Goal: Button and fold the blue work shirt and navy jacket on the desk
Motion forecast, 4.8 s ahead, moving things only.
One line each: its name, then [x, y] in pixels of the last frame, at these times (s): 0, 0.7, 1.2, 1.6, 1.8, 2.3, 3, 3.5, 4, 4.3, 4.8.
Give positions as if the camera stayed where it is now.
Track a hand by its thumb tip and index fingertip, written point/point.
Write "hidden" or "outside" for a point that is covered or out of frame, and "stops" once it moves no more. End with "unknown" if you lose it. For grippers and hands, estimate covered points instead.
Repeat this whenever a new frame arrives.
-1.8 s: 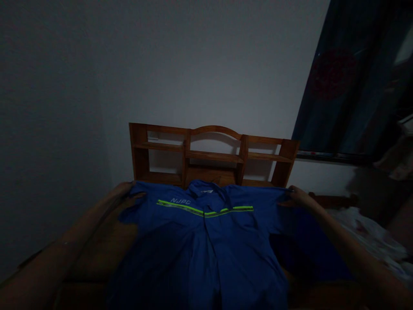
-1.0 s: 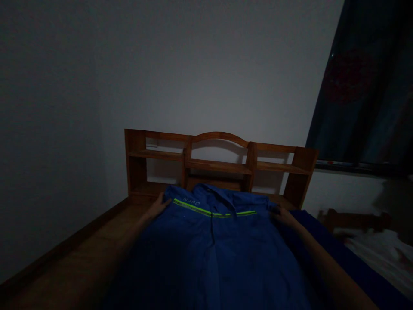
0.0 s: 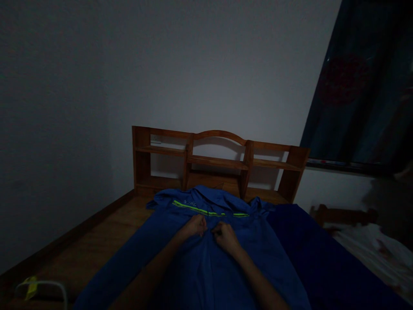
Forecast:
blue work shirt with neon stripe: [208, 250] [207, 255] [207, 257] [207, 259] stops
right hand: [219, 235]/[212, 233] [214, 229]/[213, 229] [213, 232]/[212, 229] [213, 232]/[212, 229] [213, 233]/[212, 230] [214, 232]/[211, 231] [217, 232]/[211, 231] [214, 226]/[213, 229] [213, 229]/[214, 230] [213, 229]/[214, 229] [213, 233]/[213, 232]

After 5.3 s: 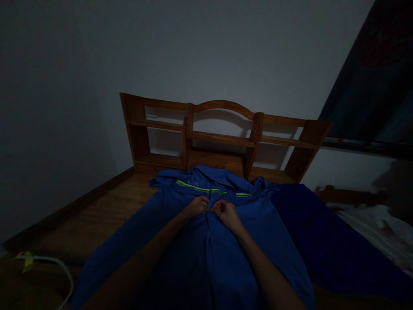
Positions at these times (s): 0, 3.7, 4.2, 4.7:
blue work shirt with neon stripe: [208, 234] [209, 259] [208, 251] [208, 256]
left hand: [209, 210]/[209, 203] outside [209, 254]/[213, 249] [207, 251]/[207, 249]
right hand: [214, 210]/[214, 208] outside/[300, 305] [230, 278]/[226, 271] [243, 297]/[235, 280]

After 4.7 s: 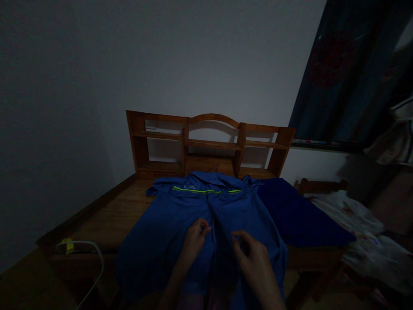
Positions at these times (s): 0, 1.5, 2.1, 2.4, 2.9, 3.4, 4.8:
left hand: [209, 227]/[209, 227] [210, 224]/[212, 223] [209, 224]/[210, 222] [208, 224]/[209, 221] [210, 222]/[208, 222] [207, 225]/[204, 224] [181, 209]/[177, 207]
right hand: [234, 242]/[229, 236] [220, 227]/[215, 221] [215, 220]/[212, 220] [213, 221]/[213, 221] [213, 223]/[213, 222] [212, 225]/[212, 222] [248, 205]/[248, 203]

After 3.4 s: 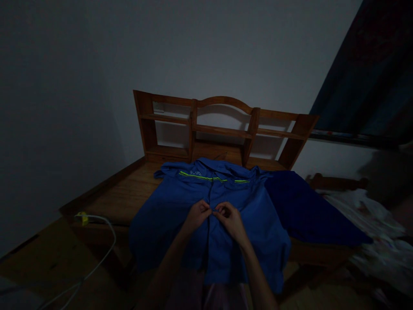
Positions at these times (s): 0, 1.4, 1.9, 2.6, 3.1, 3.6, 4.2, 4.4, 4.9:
blue work shirt with neon stripe: [210, 214] [209, 214] [210, 214] [215, 195] stops
left hand: [212, 211]/[208, 209] [186, 194]/[183, 192] [169, 179]/[165, 178] [179, 174]/[177, 165] [214, 202]/[213, 200] [217, 198]/[216, 200] [214, 198]/[213, 200] [217, 197]/[218, 199] [218, 198]/[220, 198]
right hand: [216, 211]/[217, 209] [255, 196]/[256, 194] unknown

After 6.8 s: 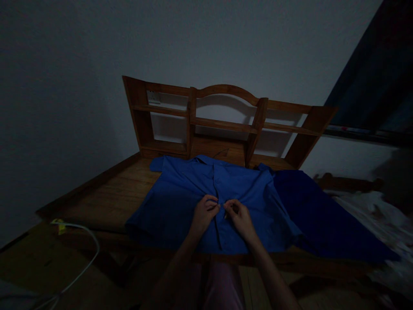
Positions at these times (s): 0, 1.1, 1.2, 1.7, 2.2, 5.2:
blue work shirt with neon stripe: [215, 201] [215, 202] [215, 203] [214, 205] [215, 208] [211, 216]
left hand: [221, 206]/[218, 201] [221, 205]/[220, 203] [221, 205]/[220, 203] [213, 238]/[214, 239] [215, 249]/[218, 257] unknown
right hand: [227, 204]/[225, 207] [229, 202]/[226, 210] [228, 203]/[226, 212] [230, 247]/[230, 241] [231, 260]/[224, 251] [224, 268]/[220, 264]

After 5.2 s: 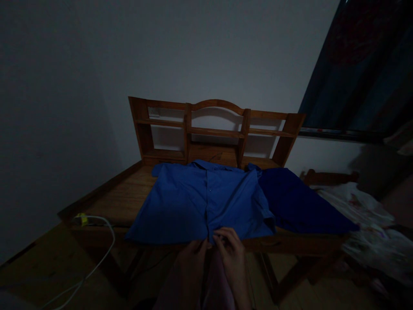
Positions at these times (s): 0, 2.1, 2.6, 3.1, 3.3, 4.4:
right hand: [218, 238]/[215, 236] [217, 240]/[217, 233] [217, 238]/[216, 235] [219, 237]/[216, 233] [219, 238]/[215, 231] [216, 246]/[214, 227]

